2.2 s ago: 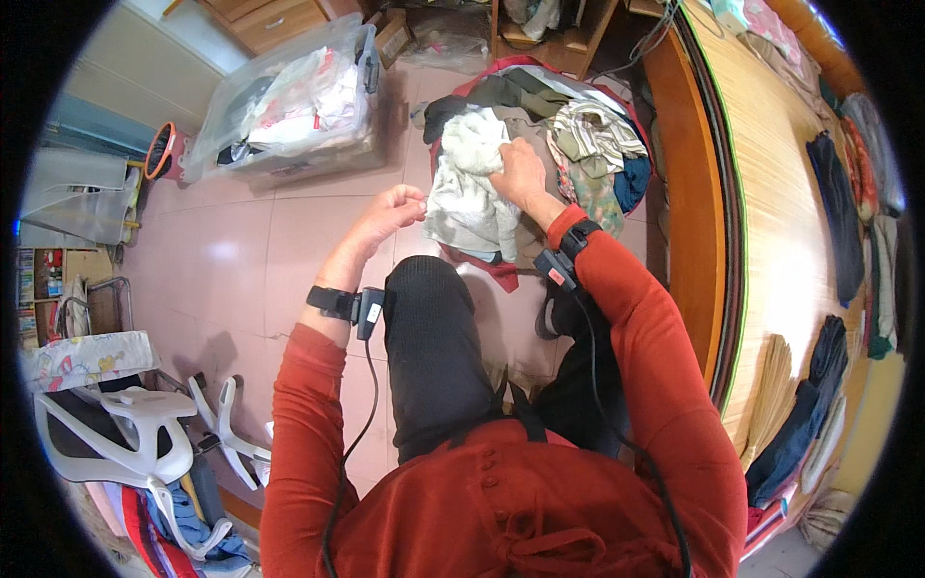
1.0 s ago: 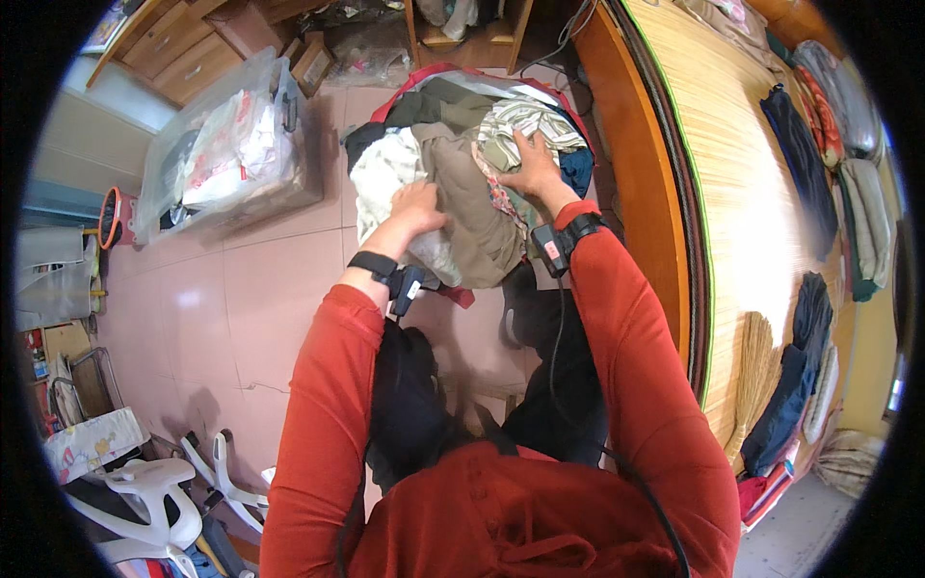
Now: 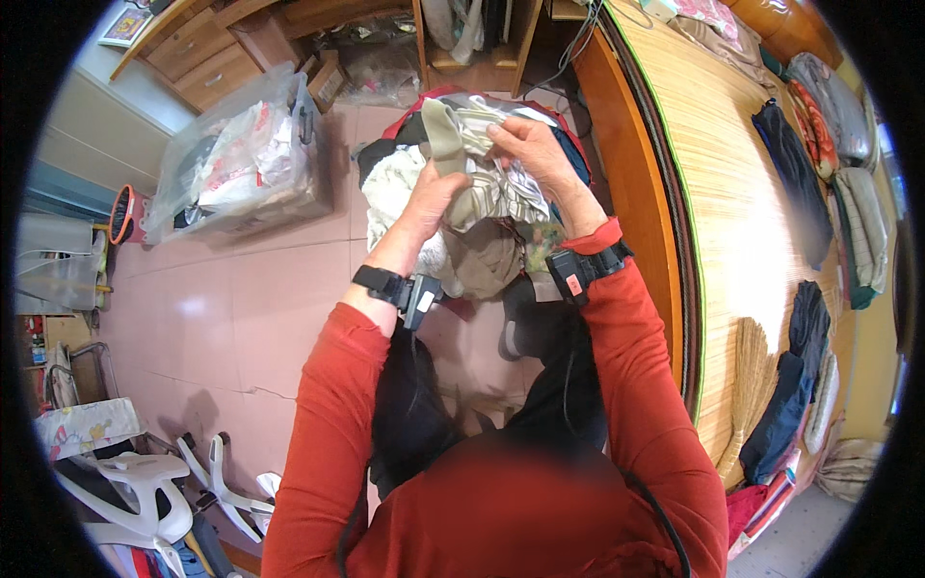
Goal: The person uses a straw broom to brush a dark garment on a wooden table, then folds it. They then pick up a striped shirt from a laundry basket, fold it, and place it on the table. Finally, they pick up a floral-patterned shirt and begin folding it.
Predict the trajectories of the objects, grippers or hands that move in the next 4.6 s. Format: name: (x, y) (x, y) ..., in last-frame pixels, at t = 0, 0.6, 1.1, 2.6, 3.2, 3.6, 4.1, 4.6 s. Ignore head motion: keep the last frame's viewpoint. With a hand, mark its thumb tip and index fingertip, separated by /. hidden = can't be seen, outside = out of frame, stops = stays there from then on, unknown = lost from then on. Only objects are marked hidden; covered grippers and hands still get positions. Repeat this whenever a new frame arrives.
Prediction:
green and white striped polo shirt: (484, 166) (693, 197) (746, 294) (735, 280) (735, 270) stops
green floral-patterned shirt: (541, 243) (541, 243) (541, 243) (541, 243) (541, 243) (513, 196) (508, 202) (511, 233)
left hand: (477, 173)/(472, 150) (631, 97)/(656, 117) (732, 145)/(722, 111) (734, 249)/(743, 218) (534, 238)/(542, 205) (542, 257)/(557, 237) (528, 250)/(526, 237) (580, 263)/(569, 243)
right hand: (484, 129)/(478, 138) (827, 249)/(820, 238) (792, 359)/(792, 352) (764, 327)/(769, 320) (771, 314)/(787, 296) (736, 336)/(744, 312) (735, 421)/(759, 400) (732, 443)/(760, 427)

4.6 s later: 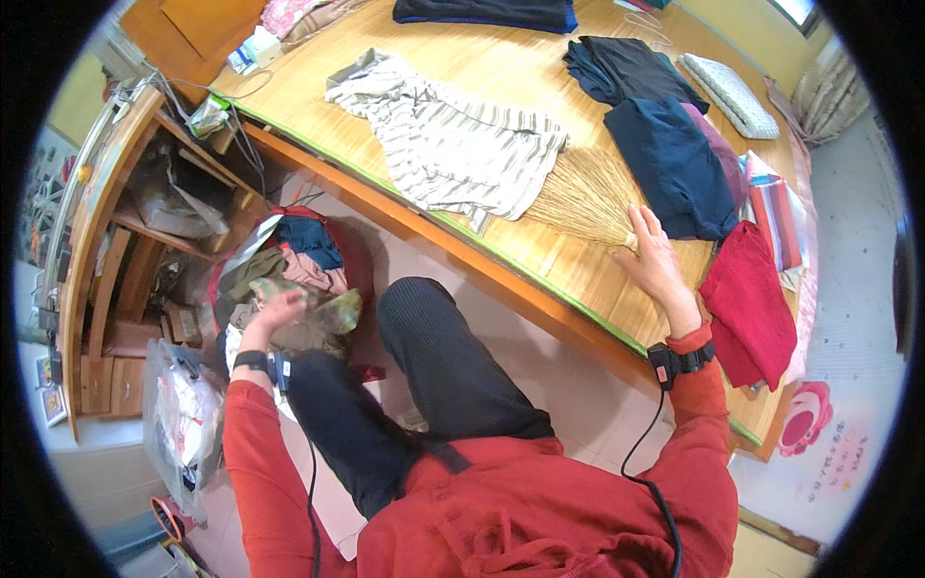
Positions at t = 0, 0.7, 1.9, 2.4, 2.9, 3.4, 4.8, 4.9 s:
green and white striped polo shirt: (455, 144) (461, 140) (478, 149) (474, 160) (458, 166) (517, 198) (482, 159) (482, 159)
straw hand broom: (585, 199) (621, 244) hidden hidden hidden hidden hidden hidden
green floral-patterned shirt: (315, 311) (269, 287) stops
left hand: (315, 302)/(309, 294) (495, 223)/(496, 174) (470, 207)/(474, 191) (442, 170)/(416, 145) (370, 151)/(371, 149) (442, 150)/(434, 154) (412, 138)/(406, 100) (407, 148)/(400, 109)
right hand: (625, 252)/(636, 205) (671, 313)/(689, 270) (792, 340)/(793, 340) (607, 164)/(611, 130) (567, 135)/(567, 137) (562, 169)/(566, 151) (546, 208)/(532, 173) (548, 232)/(532, 195)

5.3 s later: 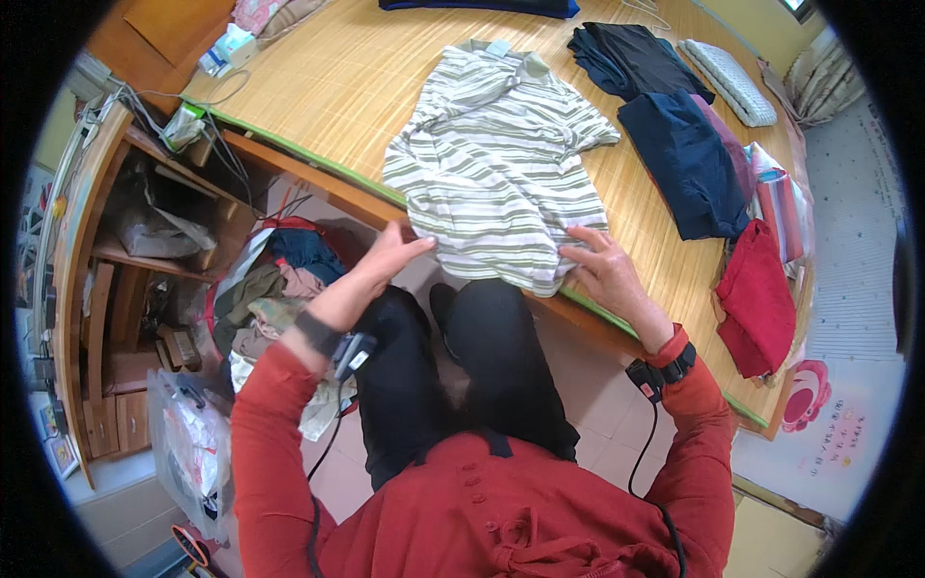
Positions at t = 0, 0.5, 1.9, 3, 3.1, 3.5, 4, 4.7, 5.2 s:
green and white striped polo shirt: (496, 171) (484, 196) (469, 206) (431, 206) (445, 200) (465, 194) (468, 190) (461, 167) (462, 181)
left hand: (435, 235)/(424, 222) (371, 227)/(378, 221) (373, 252)/(344, 215) (310, 275)/(299, 246) (335, 293)/(330, 256) (389, 296)/(386, 282) (398, 251)/(395, 244) (367, 212)/(372, 213) (378, 223)/(381, 214)
right hand: (576, 270)/(563, 248) (568, 293)/(559, 278) (478, 130)/(454, 100) (444, 83)/(430, 73) (462, 92)/(448, 82) (489, 116)/(474, 100) (435, 102)/(443, 73) (425, 111)/(425, 87) (410, 154)/(409, 118)

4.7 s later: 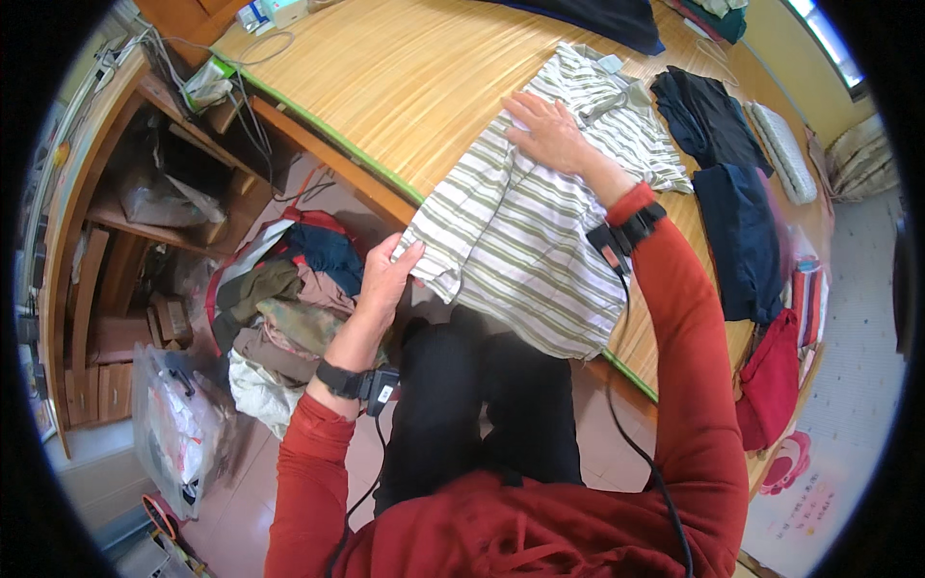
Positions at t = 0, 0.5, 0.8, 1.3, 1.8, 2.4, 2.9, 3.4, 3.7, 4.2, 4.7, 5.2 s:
green and white striped polo shirt: (535, 210) (533, 225) (524, 220) (530, 213) (542, 197) (539, 190) (531, 195) (535, 196) (534, 196) (531, 206) (549, 202) (564, 202)
left hand: (424, 244)/(427, 244) (434, 259)/(435, 245) (431, 267)/(431, 250) (416, 270)/(417, 251) (412, 266)/(417, 255) (393, 264)/(397, 257) (400, 262)/(405, 256) (401, 264)/(405, 260) (399, 269)/(403, 268) (396, 260)/(401, 255) (404, 264)/(382, 236) (595, 350)/(599, 326)
right hand: (506, 135)/(508, 104) (480, 182)/(485, 137) (481, 186)/(484, 143) (471, 181)/(485, 135) (607, 115)/(605, 85) (598, 15)/(591, 4) (600, 83)/(593, 76) (609, 101)/(599, 89) (544, 93)/(556, 72) (499, 148)/(505, 111) (674, 214)/(675, 182) (688, 180)/(686, 172)

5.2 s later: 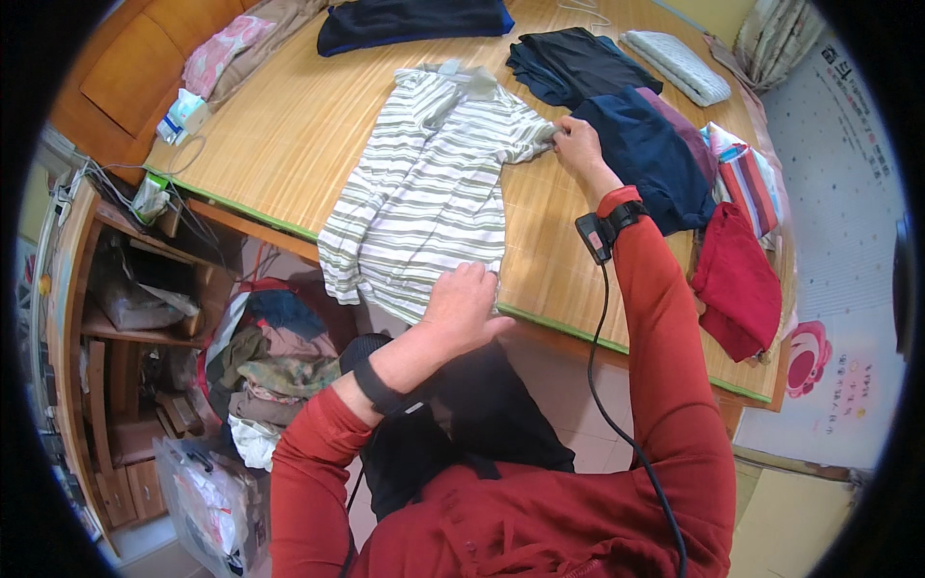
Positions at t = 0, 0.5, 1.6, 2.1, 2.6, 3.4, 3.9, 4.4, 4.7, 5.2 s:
green and white striped polo shirt: (431, 195) (441, 185) (455, 195) (455, 195) (460, 190) (453, 195) (439, 183) (430, 187) stops
left hand: (499, 311)/(492, 287) (461, 315)/(464, 309) (471, 168)/(458, 140) (450, 158)/(439, 138) (499, 133)/(496, 118) (513, 141)/(501, 117) (527, 177)/(527, 174) (516, 176)/(507, 143) (517, 176)/(505, 143) (513, 178)/(495, 141)
right hand: (556, 128)/(553, 122) (558, 89)/(556, 81) (569, 179)/(576, 185) (551, 187)/(561, 192) (538, 190)/(541, 179) (545, 178)/(556, 147) (568, 154)/(562, 144) (545, 123)/(550, 112) (570, 186)/(573, 168) (629, 275)/(629, 233)

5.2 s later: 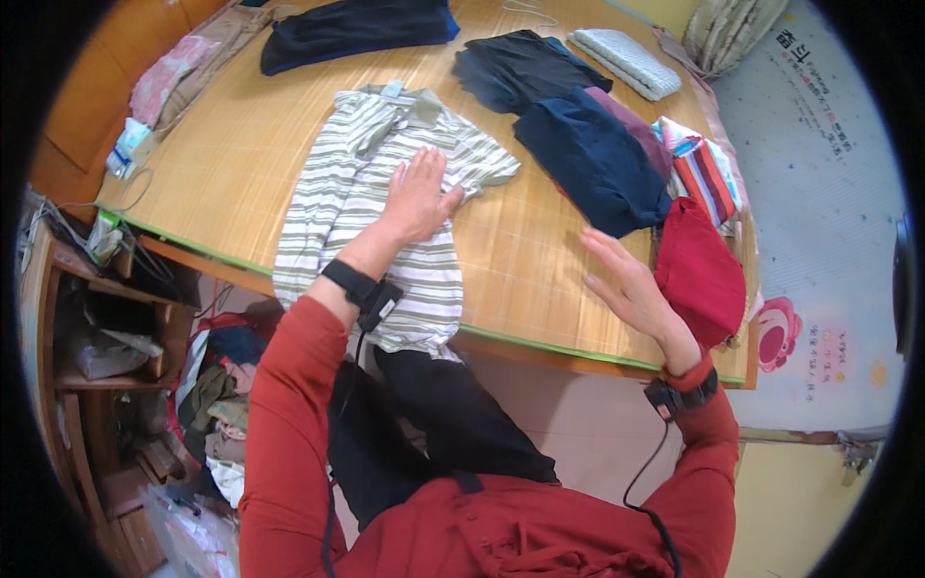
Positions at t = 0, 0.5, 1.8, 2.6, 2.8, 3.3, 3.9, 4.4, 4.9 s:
green and white striped polo shirt: (376, 210) (378, 219) (366, 230) (365, 233) stops
left hand: (459, 194)/(439, 155) (449, 357)/(449, 318) (391, 336)/(398, 322) (364, 343)/(369, 329) (362, 343)/(365, 330) (370, 342)/(372, 329) (355, 340)/(361, 321) (388, 366)/(383, 341) (379, 363)/(374, 340)
right hand: (586, 285)/(583, 242) (471, 193)/(477, 170) (409, 122)/(398, 107) (377, 150)/(386, 156) (397, 138)/(402, 122) (408, 153)/(413, 121) (395, 341)/(384, 320) (403, 250)/(380, 232) (401, 221)/(394, 207)

